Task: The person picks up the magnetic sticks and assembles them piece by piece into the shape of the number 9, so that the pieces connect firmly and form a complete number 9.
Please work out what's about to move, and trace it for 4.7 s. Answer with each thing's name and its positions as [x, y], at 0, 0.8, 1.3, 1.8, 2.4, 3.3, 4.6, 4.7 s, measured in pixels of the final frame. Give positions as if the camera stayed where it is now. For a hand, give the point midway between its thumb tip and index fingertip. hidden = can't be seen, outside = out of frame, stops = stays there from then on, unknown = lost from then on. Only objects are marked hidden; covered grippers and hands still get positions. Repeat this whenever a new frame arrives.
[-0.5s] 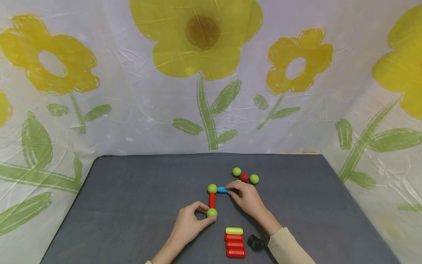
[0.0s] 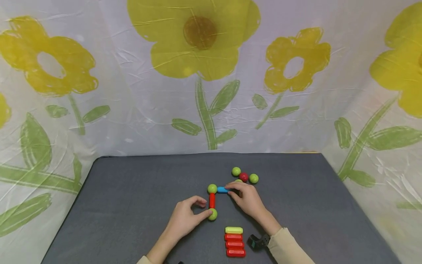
yellow-green magnetic stick: [233, 230] [233, 230] [233, 230] [233, 230] [233, 229] [227, 211] [221, 215] [221, 215]
left hand: [206, 205] [208, 185] [207, 186] stops
right hand: [221, 190] [221, 190] [227, 202] [232, 224] [233, 228] [225, 210] [220, 214] [220, 215]

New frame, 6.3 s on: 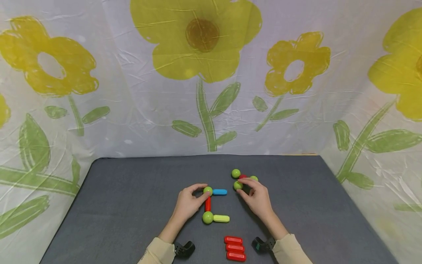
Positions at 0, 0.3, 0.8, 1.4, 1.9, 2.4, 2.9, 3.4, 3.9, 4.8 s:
green magnetic ball: [238, 186] [237, 185] [237, 186] [232, 189] stops
right hand: [232, 185] [231, 185] [231, 185] [226, 188] [225, 189] [225, 190] [226, 190] [226, 199] [228, 236] [231, 234]

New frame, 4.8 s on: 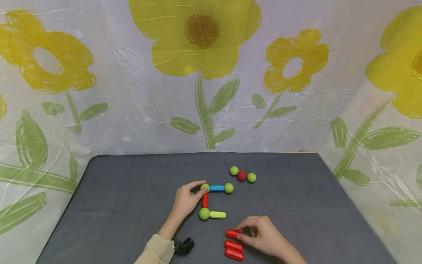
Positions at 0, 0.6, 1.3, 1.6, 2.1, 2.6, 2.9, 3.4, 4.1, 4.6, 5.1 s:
red magnetic stick: [234, 234] [237, 201] [233, 199] [233, 199] [231, 200] stops
green magnetic ball: [251, 177] [251, 177] [251, 177] [251, 177] [251, 177] [251, 177] [251, 177] [251, 177] [252, 177] [251, 178] [243, 190]
right hand: [229, 231] [233, 201] [230, 201] [229, 200] [228, 199] [228, 200] [227, 200] [226, 201] [245, 175] [245, 176] [236, 190]

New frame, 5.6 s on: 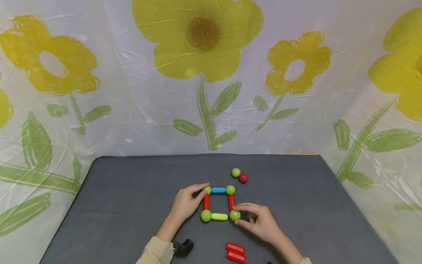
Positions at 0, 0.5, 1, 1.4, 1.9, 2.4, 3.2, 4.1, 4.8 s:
left hand: [204, 186] [204, 186] [204, 186] [204, 186] [204, 186] [214, 203] [215, 214] [212, 214] [216, 213]
right hand: [228, 214] [227, 217] [226, 216] [227, 216] [227, 216] [227, 215] [227, 214] [228, 211] [224, 200]

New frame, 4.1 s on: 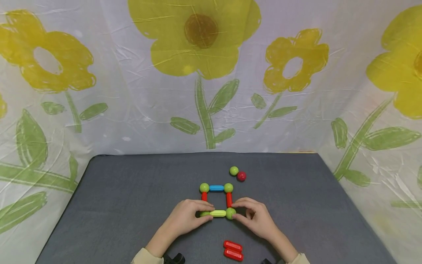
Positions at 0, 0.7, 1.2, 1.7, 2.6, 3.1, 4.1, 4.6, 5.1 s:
left hand: [210, 212] [213, 211] [214, 212] [214, 212] [213, 211] [205, 204] [203, 211] stops
right hand: [226, 209] [222, 198] [222, 204] [222, 205] [227, 196] [229, 203] [228, 209] stops

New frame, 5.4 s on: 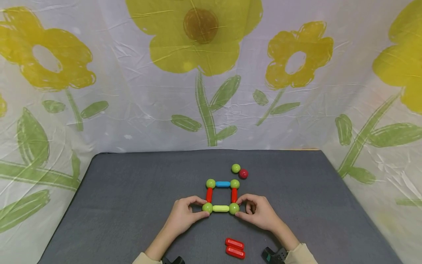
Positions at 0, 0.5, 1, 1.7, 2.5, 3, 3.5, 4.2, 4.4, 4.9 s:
red magnetic stick: [235, 243] [235, 243] [235, 243] [235, 243] [235, 243] [233, 244] [234, 242] [237, 233] [239, 221] [239, 215]
left hand: [205, 207] [204, 205] [210, 199] [208, 198] [206, 193] [204, 190] [204, 190] unknown
right hand: [230, 208] [230, 206] [228, 206] [228, 207] [232, 222] [229, 240] [228, 240] [230, 233] [233, 222] [234, 216]

